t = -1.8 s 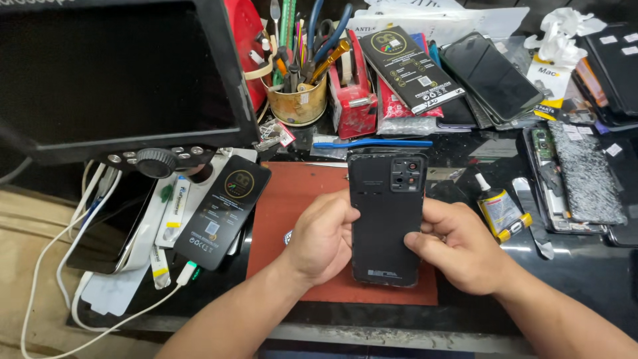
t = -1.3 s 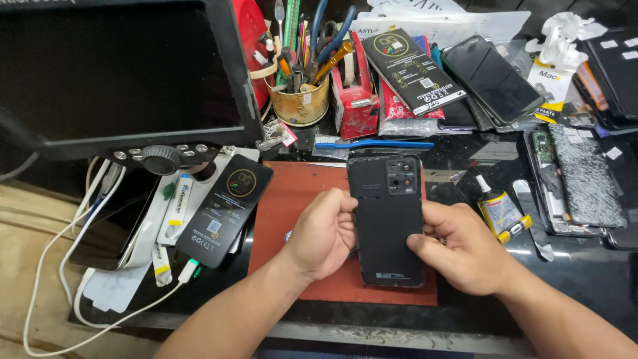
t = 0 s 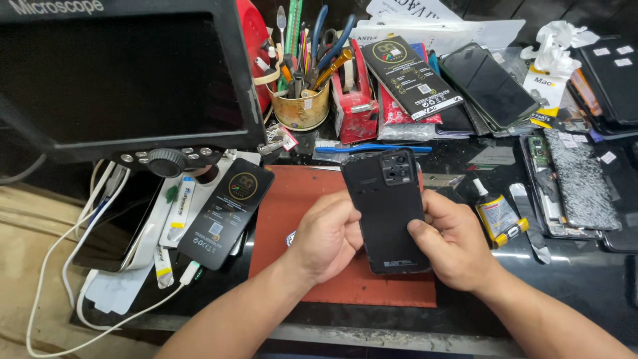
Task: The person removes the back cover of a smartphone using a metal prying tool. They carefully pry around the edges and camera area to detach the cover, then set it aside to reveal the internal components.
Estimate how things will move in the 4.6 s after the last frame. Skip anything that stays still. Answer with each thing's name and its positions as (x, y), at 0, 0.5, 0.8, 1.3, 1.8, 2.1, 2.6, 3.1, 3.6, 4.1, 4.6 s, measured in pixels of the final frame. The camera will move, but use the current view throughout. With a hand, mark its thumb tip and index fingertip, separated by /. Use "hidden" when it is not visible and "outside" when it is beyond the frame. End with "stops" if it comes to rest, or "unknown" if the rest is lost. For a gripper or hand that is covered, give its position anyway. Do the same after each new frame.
black smartphone back cover: (388, 210) (387, 212) (391, 207) (390, 205) (389, 205) (385, 211) (385, 209) (393, 201) (399, 199) (391, 205) (394, 197)
left hand: (362, 213)/(356, 216) (360, 212)/(352, 217) (361, 210)/(390, 192) (358, 212)/(367, 205) (359, 210)/(385, 191) (357, 209)/(373, 202) (357, 209)/(372, 205) (362, 210)/(393, 189) (368, 225)/(394, 196) (366, 216)/(363, 221) (367, 208)/(399, 195)
right hand: (414, 218)/(410, 229) (415, 221)/(411, 232) (419, 217)/(414, 228) (414, 220)/(403, 218) (411, 214)/(401, 216) (411, 217)/(403, 226) (414, 217)/(406, 226) (418, 211)/(410, 219) (426, 213)/(416, 221) (418, 219)/(411, 221) (421, 216)/(412, 213)

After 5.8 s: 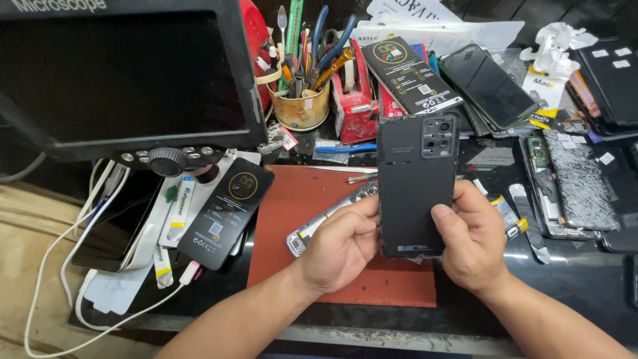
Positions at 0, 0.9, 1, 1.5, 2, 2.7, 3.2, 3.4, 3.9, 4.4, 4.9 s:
black smartphone back cover: (417, 185) (426, 186) (420, 188) (391, 213) (395, 219) (424, 190) (417, 193) (391, 197) (382, 191) (401, 205) (359, 170)
thin metal prying tweezers: hidden hidden hidden hidden hidden hidden hidden hidden hidden (404, 229) (420, 219)
left hand: (374, 228)/(410, 188) (367, 202)/(373, 210) (359, 191)/(371, 202) (363, 194)/(368, 196) (363, 195)/(360, 211) (347, 191)/(343, 164) (396, 219)/(386, 192) (394, 218)/(355, 170) (390, 220)/(394, 200) (390, 227)/(395, 221) (352, 195)/(359, 193)
right hand: (445, 201)/(433, 201) (452, 207)/(440, 200) (449, 209)/(438, 203) (419, 228)/(409, 228) (420, 223)/(408, 225) (452, 206)/(442, 205) (451, 205)/(434, 197) (418, 213)/(406, 201) (424, 227)/(411, 199) (417, 229)/(414, 214) (423, 228)/(422, 201)

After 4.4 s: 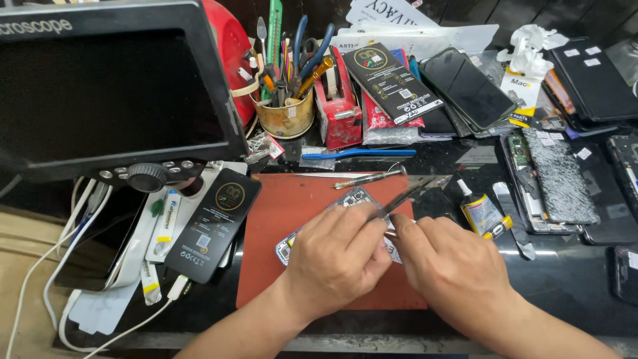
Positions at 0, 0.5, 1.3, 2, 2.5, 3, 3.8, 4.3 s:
black smartphone back cover: (384, 209) (341, 177) (400, 254) (317, 191) (289, 186) (293, 187) (302, 189) (302, 189)
thin metal prying tweezers: (390, 232) (403, 222) (455, 207) (430, 204) (371, 227) (390, 225) (386, 228) (381, 220)
left hand: (374, 232)/(379, 225) (335, 202)/(342, 199) (371, 260)/(364, 268) (363, 201)/(376, 169) (328, 183)/(341, 154) (333, 186)/(344, 156) (343, 191)/(351, 160) (342, 190)/(350, 160)
right hand: (402, 232)/(398, 217) (407, 231)/(404, 204) (417, 220)/(405, 200) (406, 208)/(400, 196) (383, 231)/(371, 216) (397, 223)/(375, 218) (382, 233)/(388, 232) (384, 228)/(379, 220)

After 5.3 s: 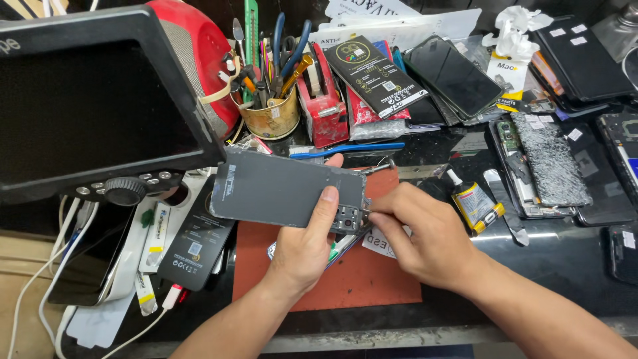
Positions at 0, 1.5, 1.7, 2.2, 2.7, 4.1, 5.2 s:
thin metal prying tweezers: (374, 211) (385, 216) (372, 210) (372, 216) (388, 220) (382, 211) (371, 206)
left hand: (329, 189)/(335, 158) (332, 191)/(346, 166) (334, 191)/(348, 166) (334, 192)/(348, 167) (335, 192)/(349, 168) (329, 191)/(341, 168) (332, 191)/(344, 171)

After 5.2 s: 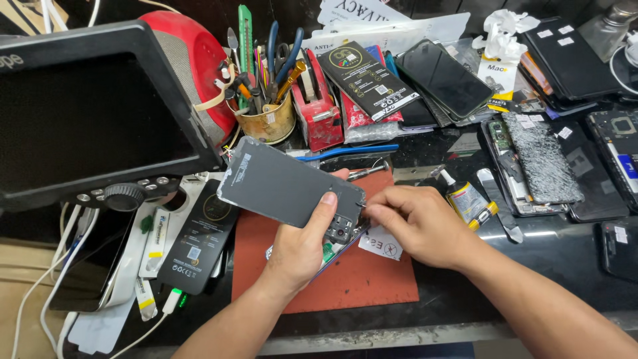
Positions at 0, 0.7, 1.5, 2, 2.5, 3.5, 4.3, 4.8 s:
black smartphone back cover: (290, 188) (291, 185) (292, 184) (291, 186) (293, 185) (297, 185) (303, 185) (305, 186)
thin metal prying tweezers: (365, 207) (365, 209) (366, 207) (365, 206) (368, 204) (374, 213) (370, 218) (371, 224)
left hand: (326, 193)/(338, 174) (327, 194)/(340, 175) (330, 195)/(343, 177) (330, 194)/(345, 175) (332, 196)/(345, 176) (342, 200)/(356, 184) (341, 208)/(354, 193) (339, 209)/(355, 195)
right hand: (370, 209)/(367, 213) (373, 206)/(369, 213) (374, 207)/(371, 213) (373, 205)/(370, 217) (372, 205)/(368, 222) (375, 221)/(374, 212) (373, 218)/(369, 221) (376, 227)/(371, 224)

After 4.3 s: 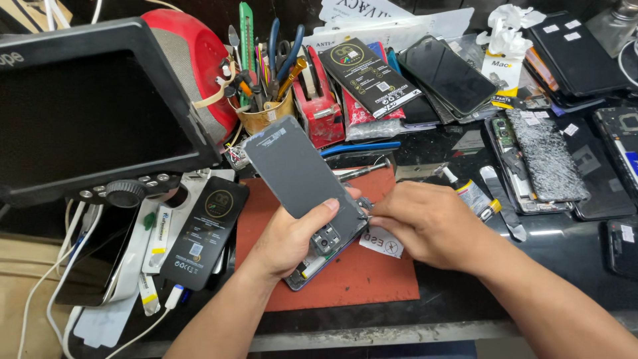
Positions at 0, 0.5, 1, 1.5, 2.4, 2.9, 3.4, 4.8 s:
black smartphone back cover: (303, 183) (305, 184) (309, 186) (305, 183) (287, 177) (286, 176) (282, 175) (347, 224)
thin metal prying tweezers: (370, 216) (371, 222) (371, 226) (392, 174) (413, 163) (411, 167) (408, 171) (399, 178)
left hand: (341, 206)/(355, 191) (339, 207)/(355, 193) (340, 209)/(354, 197) (338, 208)/(352, 196) (325, 198)/(338, 184) (327, 197)/(338, 180) (323, 192)/(335, 178) (367, 258)/(390, 253)
right hand: (373, 216)/(369, 219) (376, 225)/(372, 222) (375, 227)/(371, 227) (396, 189)/(383, 204) (416, 163)/(399, 169) (424, 165)/(404, 162) (406, 171)/(396, 167) (408, 180)/(400, 176)

